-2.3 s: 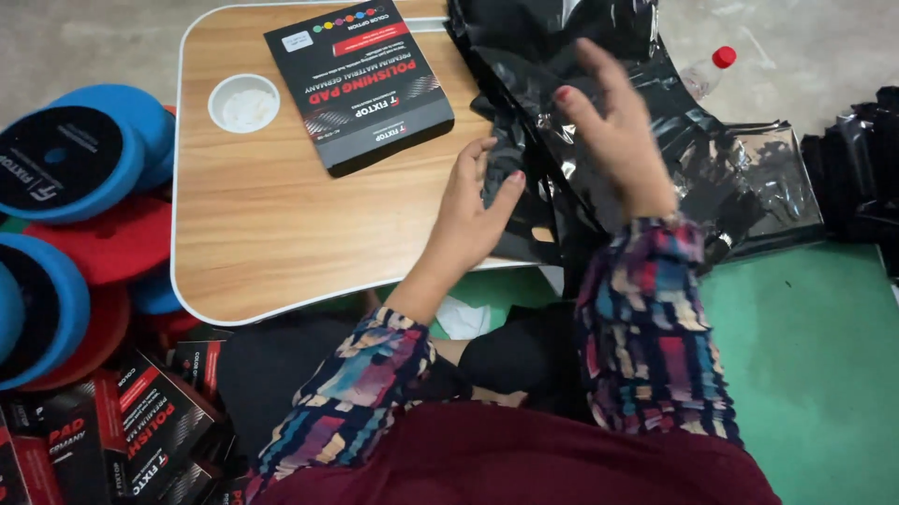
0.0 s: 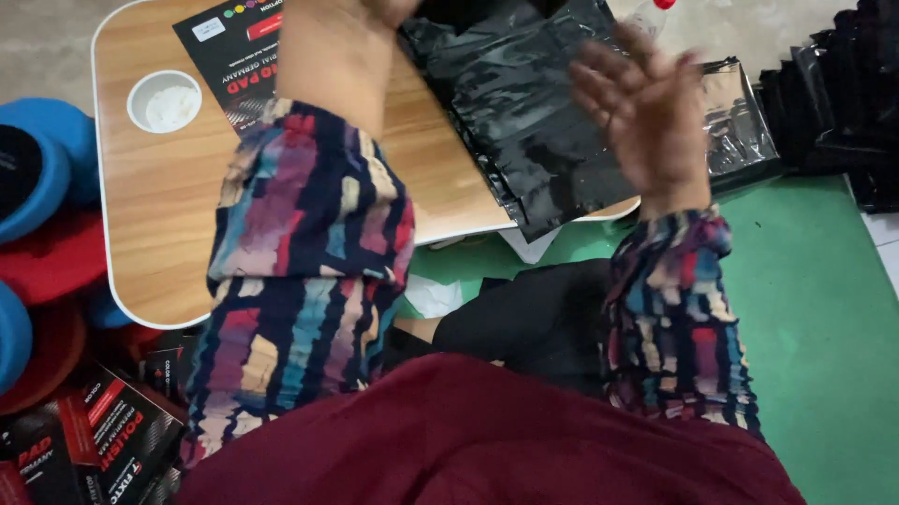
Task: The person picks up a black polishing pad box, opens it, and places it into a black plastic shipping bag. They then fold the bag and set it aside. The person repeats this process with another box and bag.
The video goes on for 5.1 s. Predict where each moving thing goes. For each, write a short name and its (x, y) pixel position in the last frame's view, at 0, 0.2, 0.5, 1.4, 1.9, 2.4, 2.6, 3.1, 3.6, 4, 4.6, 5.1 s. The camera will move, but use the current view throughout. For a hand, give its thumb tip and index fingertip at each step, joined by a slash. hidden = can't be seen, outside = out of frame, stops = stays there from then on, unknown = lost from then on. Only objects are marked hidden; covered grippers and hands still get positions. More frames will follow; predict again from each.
black polishing pad box: (242, 59) (242, 59) (242, 59) (242, 59) (264, 115) (228, 133) (223, 132) (245, 139) (274, 146) (279, 140) (282, 127) (285, 127)
stack of black plastic bags: hidden (598, 102) (566, 119) (527, 93) (514, 58) (514, 58) (514, 58) (504, 37) (512, 71) (509, 74) (525, 89) (526, 89)
right hand: (666, 79)/(611, 35) (716, 57)/(699, 27) (642, 95)/(642, 79) (537, 69)/outside (325, 19)/outside (314, 30)/outside (333, 41)/(323, 42) (372, 53)/(375, 36) (451, 150)/(495, 76) (508, 88)/(531, 122) (569, 47)/(587, 90) (532, 137)/(559, 139)

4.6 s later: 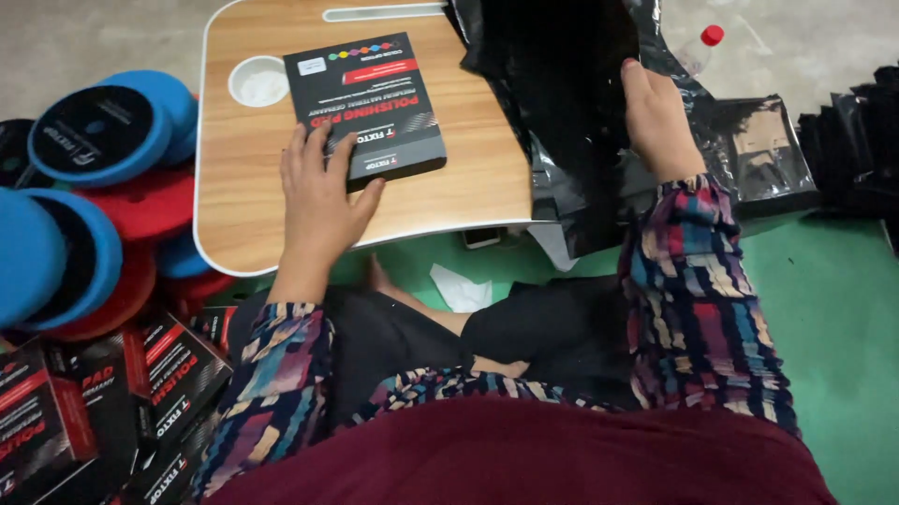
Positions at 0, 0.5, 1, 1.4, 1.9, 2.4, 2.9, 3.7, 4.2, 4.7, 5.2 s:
stack of black plastic bags: (583, 98) (588, 94) (587, 95) (592, 84) (587, 99) (581, 93) (578, 98) (573, 100) (540, 117) (506, 109) (508, 109)
left hand: (379, 182)/(351, 138) (416, 185)/(399, 144) (549, 198)/(552, 172) (550, 147)/(549, 136) (521, 92)/(495, 86) (537, 59)/(479, 53) (526, 69)/(460, 35) (529, 72)/(503, 67) (500, 84)/(486, 60) (458, 84)/(426, 55) (463, 87)/(397, 69)
right hand: (632, 60)/(645, 101) (595, 133)/(616, 140) (605, 216)/(585, 178) (632, 132)/(621, 120) (626, 143)/(613, 120) (659, 25)/(674, 48) (630, 72)/(657, 63) (621, 68)/(633, 59) (658, 65)/(644, 70) (633, 96)/(640, 69) (563, 105)/(582, 97)

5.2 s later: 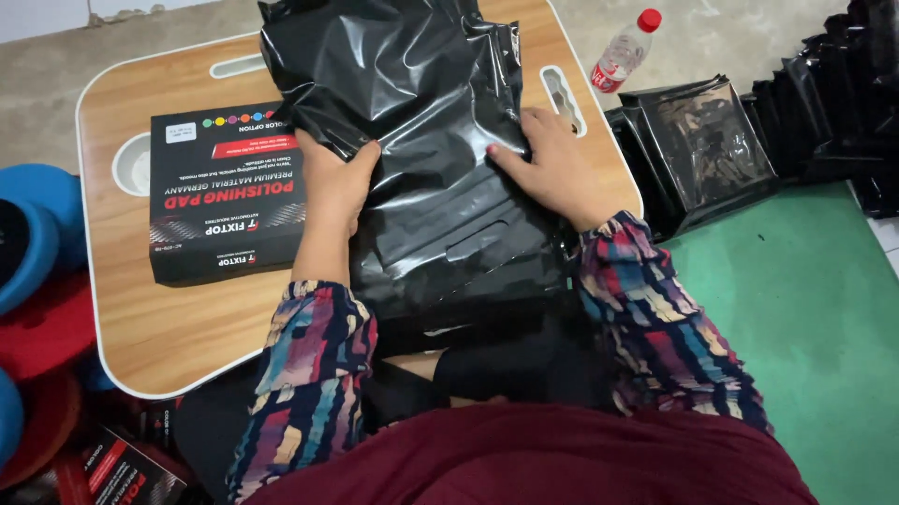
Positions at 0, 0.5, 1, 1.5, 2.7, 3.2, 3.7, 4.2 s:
black polishing pad box: (228, 194) (228, 194) (228, 194) (228, 194) (195, 223) (210, 244) stops
stack of black plastic bags: (428, 161) (467, 144) (481, 145) (494, 140) (511, 121) (503, 120) (518, 117) (518, 117)
left hand: (374, 145)/(298, 132) (408, 128)/(339, 105) (418, 126)/(320, 95) (423, 141)/(355, 93) (304, 250)/(299, 220) (322, 277)/(301, 249) (316, 283)/(303, 255) (325, 296)/(308, 264)
right hand: (488, 151)/(509, 132) (524, 129)/(543, 82) (532, 156)/(566, 100) (544, 157)/(568, 96) (533, 128)/(560, 53) (480, 187)/(481, 131) (477, 268)/(466, 213) (469, 307)/(455, 258)

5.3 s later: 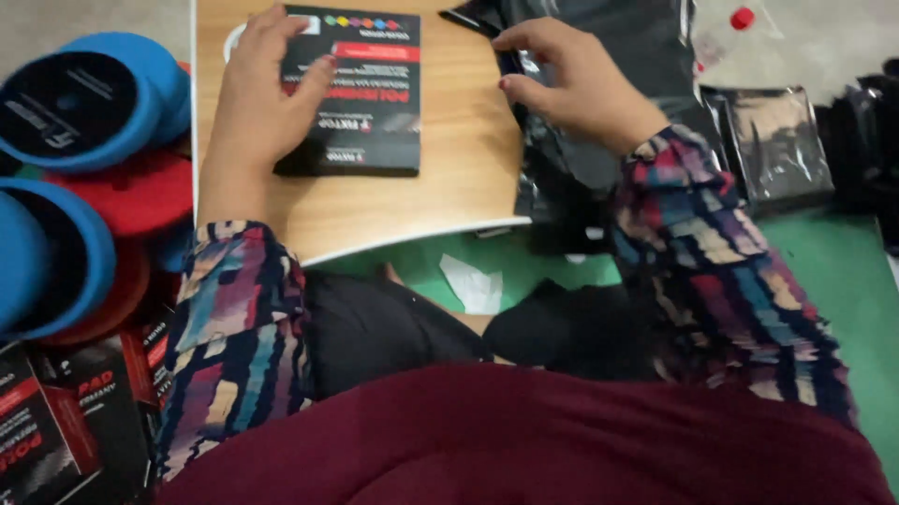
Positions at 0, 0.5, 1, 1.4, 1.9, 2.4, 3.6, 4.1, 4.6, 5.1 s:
left hand: (326, 66)/(304, 24) (264, 31)/(277, 13) (272, 22)/(287, 9) (267, 18)/(289, 9) (264, 14)/(292, 13) (265, 16)/(294, 17) (265, 21)/(294, 20) (264, 25)/(291, 21) (256, 27)/(284, 20) (252, 25)/(282, 18)
right hand: (505, 82)/(498, 45) (420, 42)/(410, 7) stops

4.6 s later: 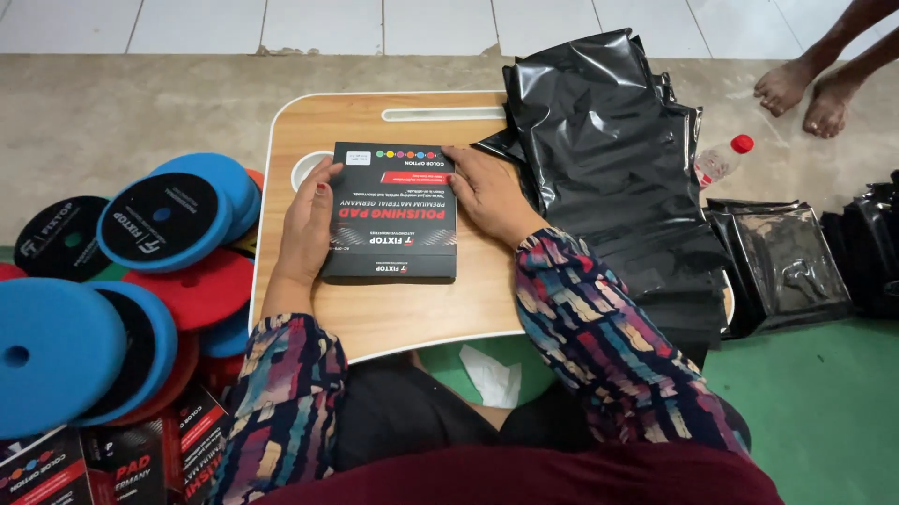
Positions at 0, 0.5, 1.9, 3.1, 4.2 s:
stack of black plastic bags: (612, 185) (612, 185) (612, 185) (632, 196) (634, 190)
left hand: (323, 181)/(343, 166) (320, 179)/(343, 165) (357, 208)/(341, 167) (574, 188)/(572, 147) (601, 228)/(581, 180)
right hand: (454, 178)/(445, 148) (454, 177)/(444, 148) (451, 175)/(441, 146) (575, 148)/(572, 129) (631, 89)/(660, 45)

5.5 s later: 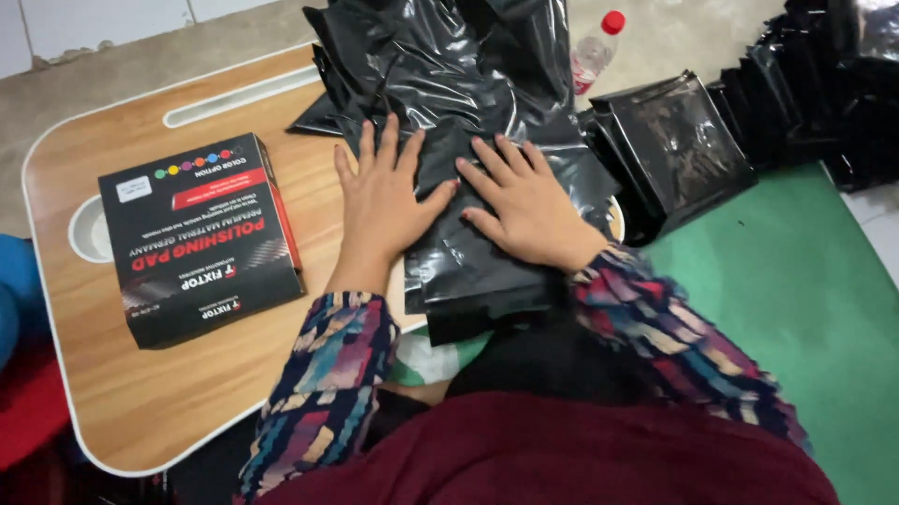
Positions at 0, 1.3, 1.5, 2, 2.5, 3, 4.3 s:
stack of black plastic bags: (471, 147) (487, 259) stops
single black plastic bag: hidden (491, 254) (489, 249) (481, 198) (454, 167) (391, 202) (346, 201)
left hand: (454, 187)/(420, 132) (424, 320)/(408, 272) (400, 330)/(385, 282) (382, 331)/(372, 294) (382, 329)/(372, 293) (355, 303)/(325, 257) (320, 293)/(231, 251)
right hand: (464, 212)/(457, 159) (522, 300)/(514, 258) (519, 305)/(510, 262) (474, 280)/(461, 242) (478, 222)/(448, 210) (378, 293)/(328, 273) (331, 302)/(321, 287)

